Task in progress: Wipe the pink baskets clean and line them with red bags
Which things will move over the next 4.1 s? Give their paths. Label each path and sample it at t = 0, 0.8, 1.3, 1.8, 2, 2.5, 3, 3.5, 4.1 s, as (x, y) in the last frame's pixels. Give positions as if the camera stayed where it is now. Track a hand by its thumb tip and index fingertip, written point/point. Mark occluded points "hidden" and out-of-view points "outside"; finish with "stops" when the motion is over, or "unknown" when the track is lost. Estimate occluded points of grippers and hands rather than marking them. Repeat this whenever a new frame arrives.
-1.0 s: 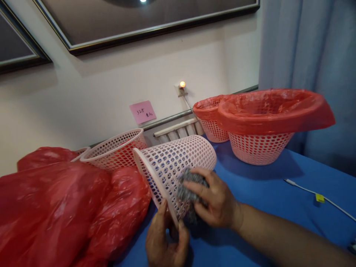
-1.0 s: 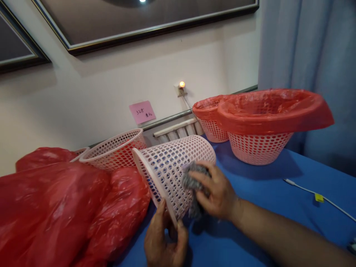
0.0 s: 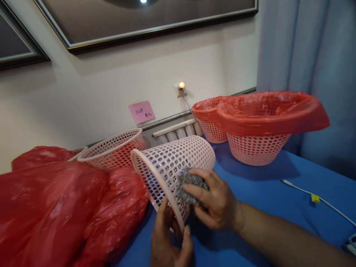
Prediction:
gray cleaning cloth: (191, 188) (184, 201) (197, 180) (189, 191) (187, 198) (180, 208) (202, 170) (207, 168) (212, 163)
left hand: (182, 224)/(164, 201) (179, 218)/(178, 200) unknown
right hand: (199, 199)/(185, 184) (195, 210)/(179, 196) (201, 184)/(191, 169) (197, 205)/(182, 191) (197, 206)/(182, 192) (193, 217)/(176, 200) (205, 177)/(197, 162) (208, 171)/(201, 156) (213, 164)/(206, 151)

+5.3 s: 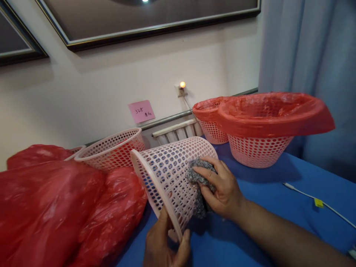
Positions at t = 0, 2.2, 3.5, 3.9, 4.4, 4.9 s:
pink perforated basket: (175, 179) hidden (169, 183) stops
gray cleaning cloth: (200, 178) (183, 210) (194, 186) (205, 173) (204, 173) (200, 175)
right hand: (204, 187)/(192, 172) (194, 220)/(179, 206) (199, 199)/(184, 181) (209, 179)/(198, 165) (209, 179)/(198, 165) (209, 183)/(195, 170)

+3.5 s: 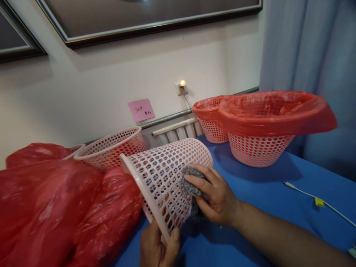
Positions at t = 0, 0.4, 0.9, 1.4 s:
gray cleaning cloth: (193, 185) (204, 172) (203, 172) (199, 174)
left hand: (175, 227)/(176, 202) (182, 230)/(187, 214) (186, 228)/(190, 208) (189, 230)/(193, 217)
right hand: (198, 198)/(183, 180) (208, 178)/(197, 163) (208, 178)/(197, 164) (208, 182)/(195, 168)

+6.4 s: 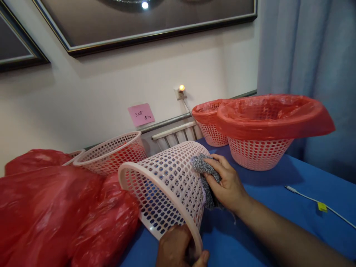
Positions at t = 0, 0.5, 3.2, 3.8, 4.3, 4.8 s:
pink perforated basket: (169, 191) (167, 189) (166, 192) (170, 181) (171, 180) (168, 183)
gray cleaning cloth: (205, 174) (191, 206) (200, 182) (195, 190) (186, 217) (191, 196)
left hand: (203, 247)/(200, 235) (187, 241)/(178, 217) (167, 224)/(140, 205) (175, 223)/(170, 202) (182, 232)/(180, 208) (186, 232)/(187, 212)
right hand: (207, 173)/(201, 161) (205, 222)/(187, 205) (204, 188)/(195, 173) (202, 193)/(192, 177) (195, 224)/(180, 203) (199, 207)/(188, 187)

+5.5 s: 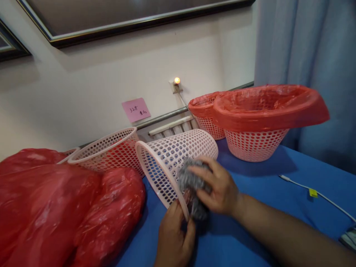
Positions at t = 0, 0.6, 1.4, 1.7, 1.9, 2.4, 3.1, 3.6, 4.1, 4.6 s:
pink perforated basket: (175, 163) (175, 172) (165, 175) (167, 177) (168, 179) (173, 182) (172, 182) (174, 183) (170, 180) (177, 173)
gray cleaning cloth: (193, 180) (214, 161) (191, 187) (206, 161) (207, 157) (214, 156) (216, 159) (207, 159) (204, 169) (216, 153)
left hand: (190, 217)/(194, 202) (190, 230)/(199, 215) (197, 225)/(196, 209) (197, 228)/(200, 209) (196, 240)/(203, 207) (198, 247)/(208, 219) (197, 243)/(204, 216) (197, 243)/(206, 209) (207, 224)/(203, 195) (144, 196)/(129, 184)
right hand: (200, 186)/(190, 167) (214, 154)/(210, 145) (204, 204)/(185, 186) (210, 162)/(203, 149) (212, 161)/(205, 145) (215, 153)/(209, 144) (216, 154)/(213, 151) (211, 162)/(203, 151) (201, 184)/(202, 155) (209, 159)/(212, 145)

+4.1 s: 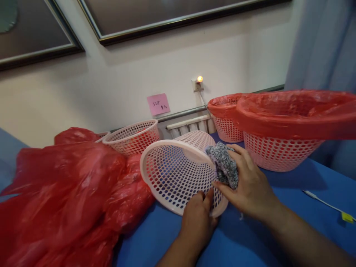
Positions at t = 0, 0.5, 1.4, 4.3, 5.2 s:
pink perforated basket: (184, 171) (192, 165) (194, 168) (205, 166) (181, 176)
gray cleaning cloth: (223, 164) (233, 152) (150, 184) (194, 177) (225, 166)
left hand: (215, 218)/(214, 191) (161, 180)/(149, 167) (166, 190)/(164, 177) (193, 197)/(187, 179) (157, 191)/(157, 184)
right hand: (218, 178)/(223, 151) (226, 157)/(230, 144) (159, 192)/(140, 182) (203, 179)/(186, 171) (221, 154)/(223, 147)

